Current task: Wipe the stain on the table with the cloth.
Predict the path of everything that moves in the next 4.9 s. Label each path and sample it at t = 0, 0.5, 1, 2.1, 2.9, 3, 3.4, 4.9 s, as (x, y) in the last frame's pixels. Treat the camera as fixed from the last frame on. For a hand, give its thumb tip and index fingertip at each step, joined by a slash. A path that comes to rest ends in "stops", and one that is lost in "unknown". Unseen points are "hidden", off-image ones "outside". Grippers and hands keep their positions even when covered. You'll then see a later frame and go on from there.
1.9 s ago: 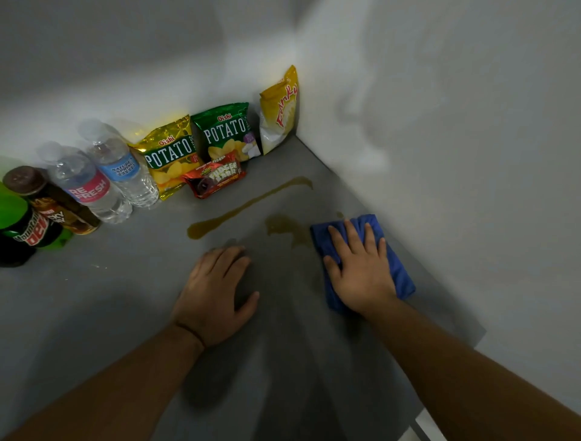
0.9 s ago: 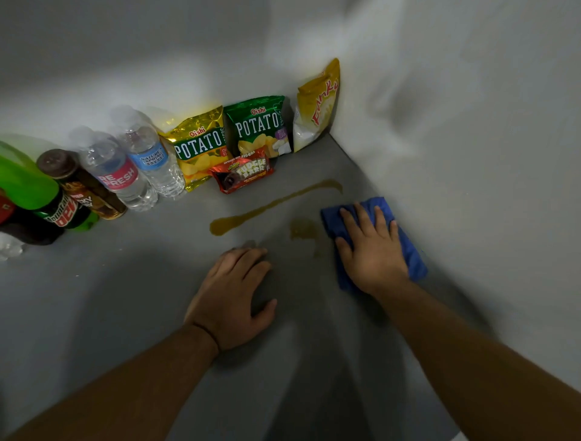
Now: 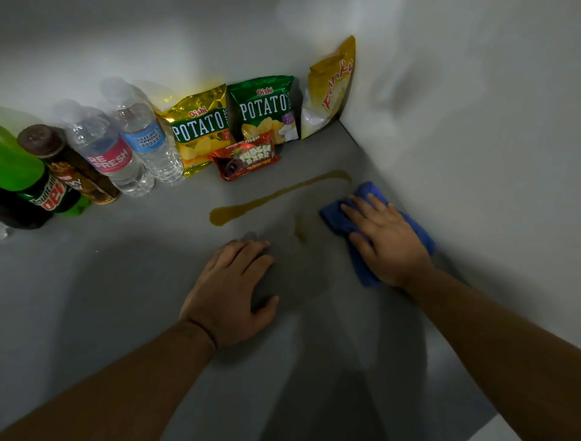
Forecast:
blue cloth: (378, 233) (371, 218) (354, 212) (317, 229) (283, 217) (266, 229) (270, 223) (283, 255)
left hand: (274, 297)/(268, 261) (275, 298)/(267, 261) (274, 296)/(266, 260) (229, 289)/(221, 262) (175, 280)/(165, 254) (175, 280)/(166, 254) (175, 281)/(167, 254) (159, 280)/(164, 254)
right hand: (353, 233)/(345, 208) (347, 222)/(339, 197) (333, 218)/(322, 193) (291, 233)/(285, 206) (254, 213)/(257, 187) (237, 228)/(239, 200) (245, 219)/(243, 191) (255, 248)/(262, 218)

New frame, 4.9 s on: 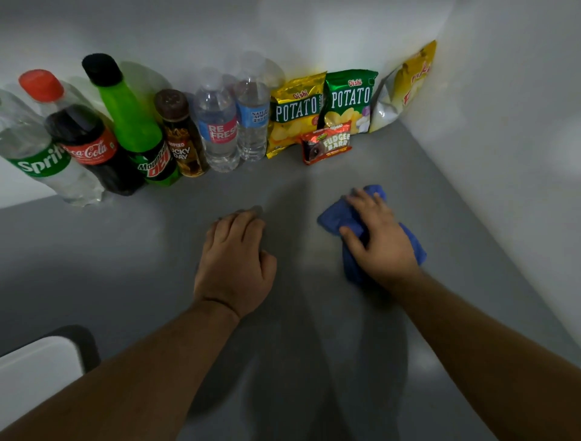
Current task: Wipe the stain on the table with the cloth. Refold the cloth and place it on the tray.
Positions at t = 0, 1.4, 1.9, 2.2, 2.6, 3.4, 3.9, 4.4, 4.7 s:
blue cloth: (370, 235) (330, 322) (306, 340) (277, 427) outside outside outside outside outside
left hand: (261, 250)/(256, 228) (226, 413)/(214, 363) (143, 438)/(142, 391) outside/(138, 397) outside/(140, 408) outside/(151, 432) outside outside outside
right hand: (344, 227)/(346, 201) (296, 322)/(284, 290) (270, 337)/(261, 306) (247, 435)/(224, 400) outside/(178, 423) outside outside outside outside

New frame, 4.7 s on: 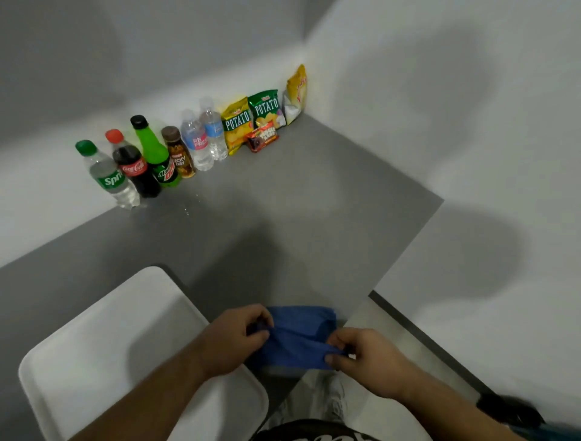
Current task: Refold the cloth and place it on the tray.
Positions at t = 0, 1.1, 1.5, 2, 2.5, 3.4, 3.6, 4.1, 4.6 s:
blue cloth: (298, 338) (281, 339) (345, 280) (410, 211) (423, 200) (233, 297) (211, 270) (212, 209) (263, 174)
left hand: (264, 335)/(270, 330) (242, 315)/(249, 301) (288, 293)/(292, 281) (331, 249)/(327, 242) (321, 247)/(321, 236) (189, 325)/(190, 304) (170, 287)/(170, 269) (178, 246)/(163, 229) (181, 245)/(169, 230)
right hand: (328, 358)/(332, 360) (281, 370)/(256, 343) (347, 299)/(325, 276) (409, 222)/(395, 205) (427, 198)/(413, 185) (233, 311)/(209, 292) (213, 283)/(191, 260) (211, 211)/(191, 195) (262, 174)/(250, 161)

